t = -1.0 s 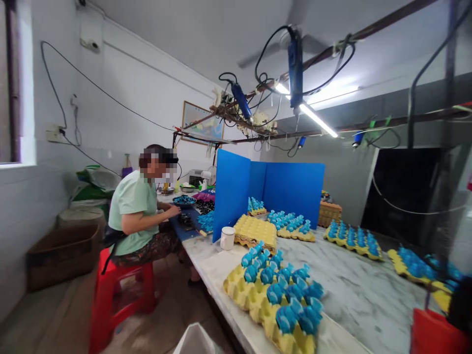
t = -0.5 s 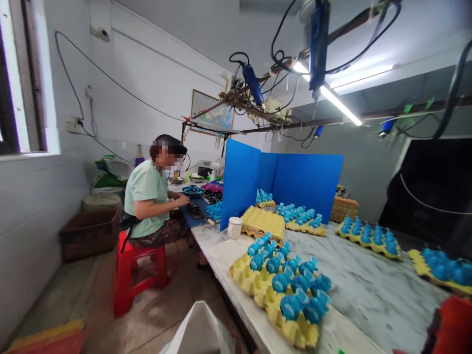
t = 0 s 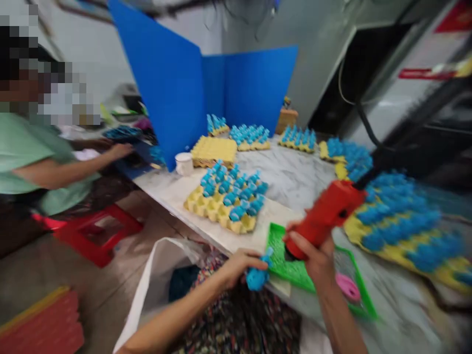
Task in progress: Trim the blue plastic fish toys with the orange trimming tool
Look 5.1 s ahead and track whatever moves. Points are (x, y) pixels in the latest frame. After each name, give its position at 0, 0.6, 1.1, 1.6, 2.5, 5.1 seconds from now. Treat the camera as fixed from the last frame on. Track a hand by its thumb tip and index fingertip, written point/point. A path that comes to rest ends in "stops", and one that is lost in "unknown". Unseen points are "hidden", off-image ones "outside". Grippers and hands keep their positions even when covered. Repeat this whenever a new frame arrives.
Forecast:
orange electric tool: (324, 218) (340, 230) (343, 237) (381, 236) hidden (322, 231)
blue plastic fish toy: (257, 275) (267, 251) (268, 250) (273, 246) (273, 250) hidden
left hand: (271, 271)/(267, 271) (278, 242)/(275, 246) (282, 243)/(274, 245) (283, 239)/(274, 240) (287, 243)/(280, 246) unknown
right hand: (290, 233)/(299, 226) (302, 237)/(306, 234) (304, 240)/(314, 233) (312, 236)/(313, 238) unknown

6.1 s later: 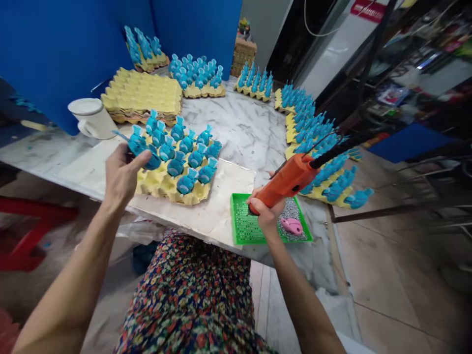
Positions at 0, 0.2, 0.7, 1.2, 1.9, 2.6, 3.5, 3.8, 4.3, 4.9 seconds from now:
orange electric tool: (284, 183) (284, 183) (283, 190) (285, 192) (301, 187) (285, 192) (281, 181) (281, 187) (313, 190) (283, 190)
blue plastic fish toy: (179, 185) (198, 199) (225, 224) (225, 225) (227, 226) (226, 225) (221, 218) (221, 216) (224, 209) (225, 207)
right hand: (252, 198)/(254, 201) (252, 197)/(255, 200) (250, 198)/(259, 194) (252, 199)/(256, 197) (243, 203)/(244, 203) (235, 205)/(239, 203) (249, 195)/(251, 196) (248, 198)/(250, 199) (253, 202)/(253, 202) (236, 205)/(242, 202)

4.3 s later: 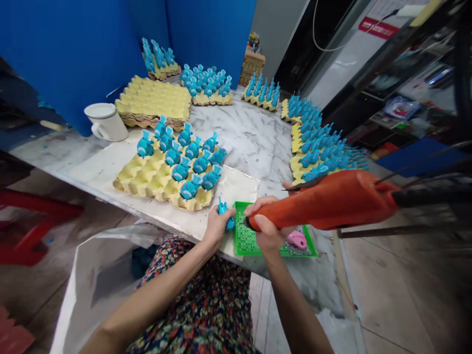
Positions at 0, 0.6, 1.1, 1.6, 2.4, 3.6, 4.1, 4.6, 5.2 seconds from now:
orange electric tool: (321, 205) (288, 202) (280, 190) (281, 199) (279, 191) (306, 205) (281, 202) (283, 197) (286, 191)
blue plastic fish toy: (226, 216) (228, 215) (228, 220) (227, 217) (227, 218) (227, 216) (201, 242) (168, 274) hidden
right hand: (257, 212)/(257, 212) (239, 214)/(245, 211) (249, 208)/(253, 209) (250, 209)/(254, 209) (249, 203)/(253, 206) (242, 215)/(243, 214) (232, 217)/(236, 215) unknown

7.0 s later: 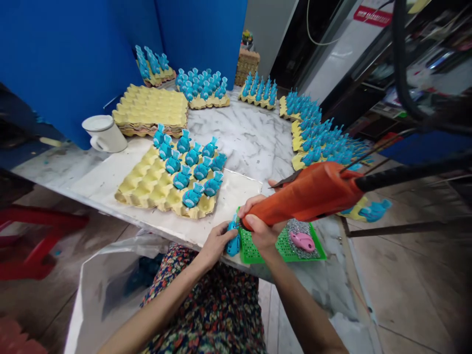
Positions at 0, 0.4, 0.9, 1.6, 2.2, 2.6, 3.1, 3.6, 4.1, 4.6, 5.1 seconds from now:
orange electric tool: (302, 198) (306, 204) (289, 203) (285, 196) (292, 204) (317, 206) (298, 212) (288, 204) (283, 203) (286, 208) (324, 211)
blue plastic fish toy: (232, 238) (233, 239) (232, 240) (224, 236) (225, 231) (230, 226) (229, 225) (231, 230) (230, 232) (231, 229) (231, 227)
left hand: (241, 229)/(242, 229) (242, 229)/(242, 229) (241, 229)/(240, 234) (240, 228)/(235, 227) (240, 222)/(230, 225) (240, 216)/(231, 218) (240, 215)/(232, 215) (243, 223)/(238, 224) (240, 221)/(235, 223) (239, 216)/(232, 222) (237, 212)/(231, 220)
right hand: (248, 212)/(249, 213) (247, 217)/(247, 215) (240, 217)/(245, 210) (255, 210)/(257, 211) (258, 212)/(261, 213) (263, 212)/(265, 214) (245, 224)/(246, 223) (242, 229)/(244, 226) (253, 216)/(257, 218) (254, 219)/(260, 217) (261, 221)/(260, 223)

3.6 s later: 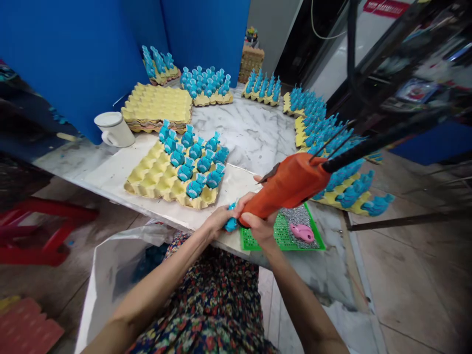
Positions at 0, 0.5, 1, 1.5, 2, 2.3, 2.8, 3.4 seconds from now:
orange electric tool: (284, 190) (281, 191) (284, 196) (318, 194) (282, 190) (285, 193) (315, 193) (277, 189)
left hand: (244, 213)/(239, 214) (240, 210)/(235, 212) (239, 206)/(233, 212) stops
right hand: (240, 212)/(243, 210) (252, 204)/(256, 206) (253, 206)/(259, 205) (259, 206)/(258, 208) (252, 201)/(258, 202) (253, 204)/(256, 206) (259, 202)/(259, 205) (248, 202)/(252, 203)

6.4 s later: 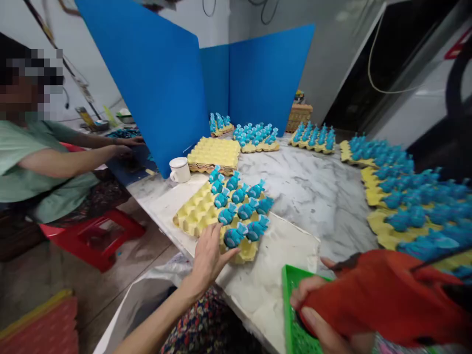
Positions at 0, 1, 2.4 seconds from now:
orange electric tool: (383, 300) (360, 268) (429, 297)
blue plastic fish toy: (235, 236) (268, 291) (277, 299)
left hand: (235, 246)/(226, 226) (279, 285)/(274, 289) (289, 297)/(291, 293)
right hand: (301, 301)/(314, 283) (311, 271)/(315, 271) (325, 279)/(328, 282)

